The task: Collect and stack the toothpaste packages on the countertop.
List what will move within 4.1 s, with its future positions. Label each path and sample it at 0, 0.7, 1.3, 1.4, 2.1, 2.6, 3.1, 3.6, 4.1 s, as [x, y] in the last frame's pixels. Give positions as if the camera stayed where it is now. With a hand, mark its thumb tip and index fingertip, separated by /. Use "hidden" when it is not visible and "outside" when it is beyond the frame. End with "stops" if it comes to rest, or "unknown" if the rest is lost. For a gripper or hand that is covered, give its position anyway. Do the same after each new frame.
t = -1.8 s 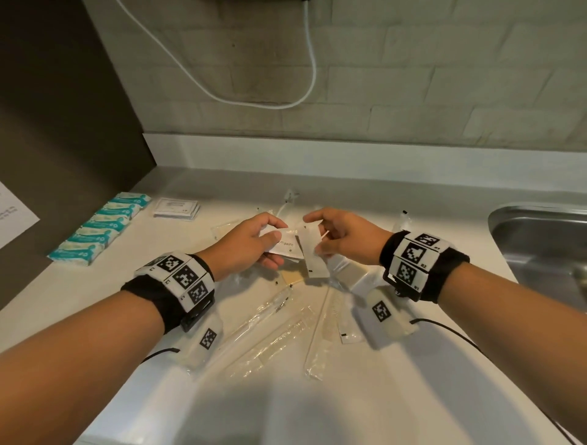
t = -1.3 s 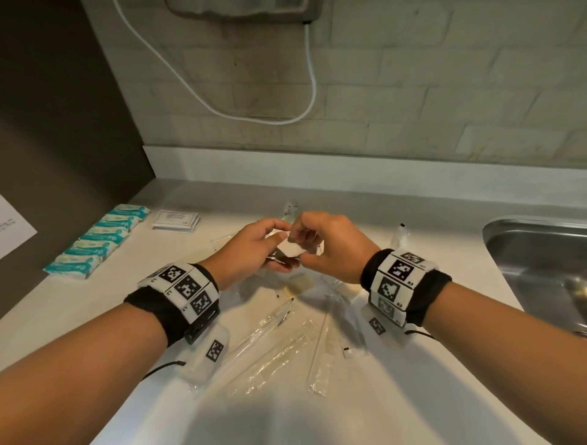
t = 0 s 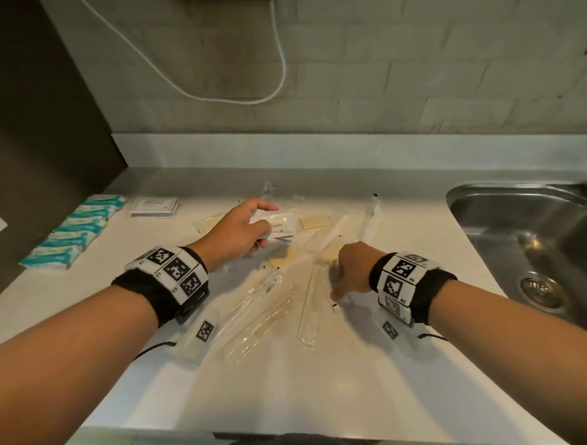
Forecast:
stack of white toothpaste sachets: [278, 226] [276, 230] [243, 241] [241, 241] [169, 213] [139, 231] [136, 255] [135, 255] [126, 255]
white toothpaste sachet: [338, 295] [327, 235] [293, 248] [277, 247] [180, 191] hidden hidden hidden hidden
left hand: [269, 223]/[278, 209] [264, 229]/[275, 214] [228, 239]/[245, 225] [227, 241]/[245, 226] [157, 215]/[178, 207] [135, 230]/[146, 217] [131, 264]/[136, 259] [125, 258]/[135, 246] [119, 256]/[124, 248]
right hand: [329, 297]/[346, 281] [336, 226]/[333, 228] [303, 254]/[296, 228] [293, 252]/[287, 228] [178, 205]/[194, 189] [155, 243]/[163, 226] [146, 267]/[156, 249] [155, 259]/[153, 252] [150, 257]/[150, 247]

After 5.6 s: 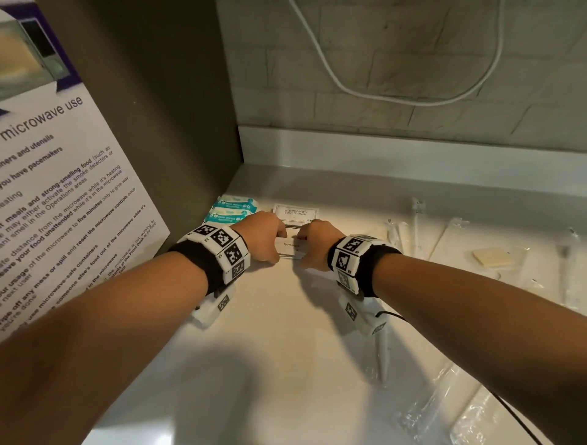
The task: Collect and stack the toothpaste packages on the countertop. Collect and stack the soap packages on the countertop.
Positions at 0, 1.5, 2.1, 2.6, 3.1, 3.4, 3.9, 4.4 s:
wrapped cream soap bar: [495, 258] [495, 258] [489, 262] [483, 265] hidden hidden hidden hidden
wrapped cream soap bar: [501, 332] [501, 332] [501, 332] [501, 332] [459, 330] [501, 343] outside outside
wrapped cream soap bar: [562, 325] [562, 325] [562, 325] [562, 325] [536, 331] [568, 337] outside outside
left hand: [276, 262]/[286, 239] [280, 253]/[288, 223] [377, 248]/[381, 240] [398, 264]/[391, 240] [378, 309]/[345, 267] [385, 308]/[372, 283] [493, 264]/[485, 241] [504, 302]/[497, 271]
right hand: [293, 263]/[299, 247] [303, 253]/[306, 228] [498, 259]/[485, 253] [491, 280]/[480, 256] [468, 318]/[447, 283] [489, 312]/[484, 287] outside/[547, 288] [584, 347]/[545, 300]

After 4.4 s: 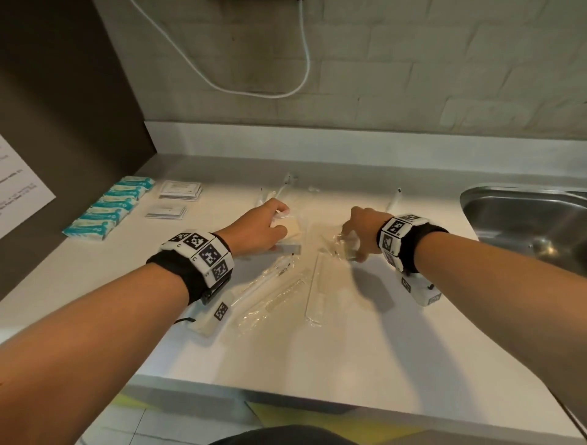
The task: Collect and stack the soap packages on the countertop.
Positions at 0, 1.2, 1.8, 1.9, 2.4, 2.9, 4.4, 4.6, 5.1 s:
wrapped cream soap bar: [286, 228] [173, 236] [159, 252] [160, 254] [154, 256] [160, 257] [147, 231] stops
left hand: [284, 227]/[289, 209] [182, 247]/[185, 231] [155, 263]/[168, 218] [155, 265]/[171, 232] [144, 264]/[158, 251] [153, 271]/[160, 253] [140, 228]/[134, 212] [140, 226]/[133, 211] [138, 220]/[132, 209]
right hand: [354, 262]/[344, 235] [184, 256]/[185, 210] [170, 259]/[174, 243] [168, 257]/[172, 242] [164, 263]/[171, 251] [165, 264]/[170, 254] [146, 236]/[160, 234] [148, 231]/[161, 226] [156, 224]/[168, 222]

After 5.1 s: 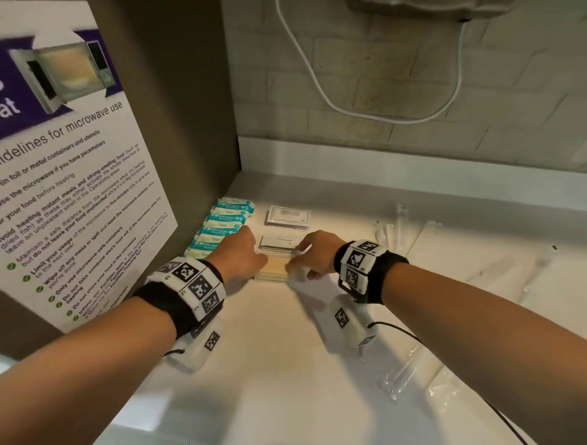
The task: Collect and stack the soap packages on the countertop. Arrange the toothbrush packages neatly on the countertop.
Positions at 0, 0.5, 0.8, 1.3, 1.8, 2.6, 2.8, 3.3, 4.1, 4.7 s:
toothbrush in clear wrapper: hidden [370, 326] [379, 317] [394, 303] [439, 315] [460, 218] [431, 209] [406, 202] [353, 229] [358, 223]
toothbrush in clear wrapper: [413, 367] [413, 367] [413, 367] [413, 367] [421, 344] hidden hidden hidden hidden [361, 235]
toothbrush in clear wrapper: [381, 234] [380, 255] [380, 254] [383, 221] [500, 218] [530, 237] [523, 218] [459, 221] [375, 241] [381, 260]
toothbrush in clear wrapper: [401, 227] [401, 227] [401, 227] [401, 227] [401, 227] [419, 219] [414, 218] [401, 214] [360, 248] [364, 257]
toothbrush in clear wrapper: [538, 271] [538, 271] [538, 271] hidden hidden [548, 246] [542, 209] [482, 208] [388, 228] [408, 227]
left hand: [266, 256]/[256, 242] [392, 295]/[361, 297] [365, 314]/[360, 312] [374, 308]/[360, 315] [437, 345]/[411, 338] [460, 245]/[436, 230] [429, 235]/[410, 218] [404, 229]/[395, 217] [363, 262]/[348, 249] [356, 237]/[356, 236]
right hand: [291, 264]/[297, 260] [375, 249]/[398, 259] [387, 262]/[394, 260] [386, 233]/[397, 234] [514, 233]/[520, 240] [528, 272]/[540, 262] [521, 244]/[536, 233] [467, 241]/[476, 230] [375, 258]/[392, 250] [410, 262]/[421, 244]

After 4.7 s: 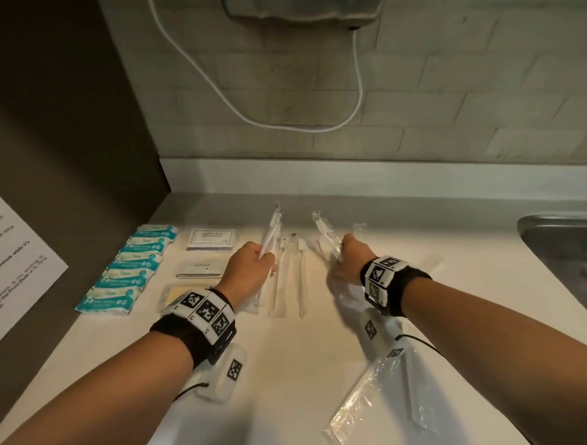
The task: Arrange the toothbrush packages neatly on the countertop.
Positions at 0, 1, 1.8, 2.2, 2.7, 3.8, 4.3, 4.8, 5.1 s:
toothbrush in clear wrapper: [270, 240] [255, 250] [242, 248] [251, 253] [253, 256] [254, 259] [248, 270] [242, 264] [241, 256]
toothbrush in clear wrapper: [274, 252] [266, 257] [256, 261] hidden hidden hidden [268, 263] stops
toothbrush in clear wrapper: [303, 275] [303, 275] hidden hidden [302, 246] hidden [300, 248] stops
toothbrush in clear wrapper: [282, 275] [282, 275] [280, 256] [293, 251] [286, 277] [278, 256] [280, 265] [278, 247] [278, 247]
toothbrush in clear wrapper: [328, 237] [321, 263] hidden hidden hidden [317, 247] stops
left hand: [270, 255]/[272, 253] [267, 260]/[264, 258] [258, 259]/[256, 257] [269, 264]/[265, 265] [270, 268]/[267, 270] [269, 272]/[264, 250] [273, 292]/[267, 267] [248, 285]/[249, 277] [250, 282]/[253, 267]
right hand: [333, 273]/[343, 253] [330, 271]/[332, 276] [265, 263]/[282, 262] [293, 269]/[301, 267] [295, 272]/[299, 268] [273, 263]/[284, 265] [279, 303]/[276, 272] [260, 296]/[268, 276] [265, 287]/[271, 265]

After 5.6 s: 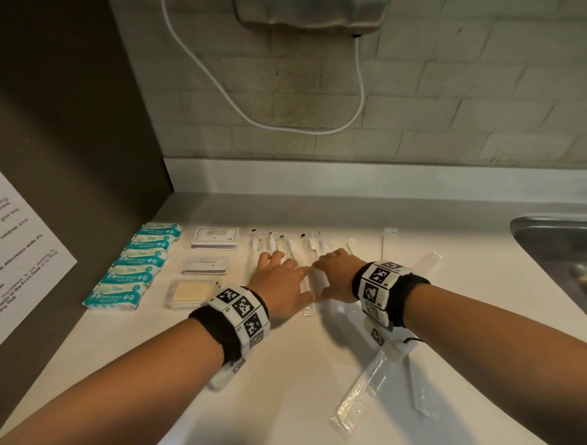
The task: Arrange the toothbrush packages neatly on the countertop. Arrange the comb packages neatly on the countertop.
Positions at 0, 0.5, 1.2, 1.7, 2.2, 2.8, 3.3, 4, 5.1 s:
toothbrush in clear wrapper: [306, 250] [310, 251] [312, 264] [323, 265] [323, 265] [323, 265] [318, 250] stops
toothbrush in clear wrapper: [287, 250] [290, 256] [289, 275] [293, 255] stops
toothbrush in clear wrapper: [323, 245] [323, 245] [323, 245] [323, 245] [323, 253] [334, 257] [331, 246] stops
left hand: [320, 291]/[311, 264] [303, 297]/[299, 265] [283, 268]/[288, 252] [271, 286]/[275, 264] [312, 289]/[312, 258] [320, 299]/[316, 269] [296, 295]/[296, 259] [304, 296]/[301, 267] [386, 262]/[377, 256]
right hand: [312, 295]/[316, 267] [326, 298]/[319, 273] [307, 283]/[307, 250] [283, 303]/[283, 274] [326, 281]/[321, 257] [338, 297]/[337, 268] [311, 303]/[313, 265] [315, 296]/[313, 264] [427, 281]/[443, 278]

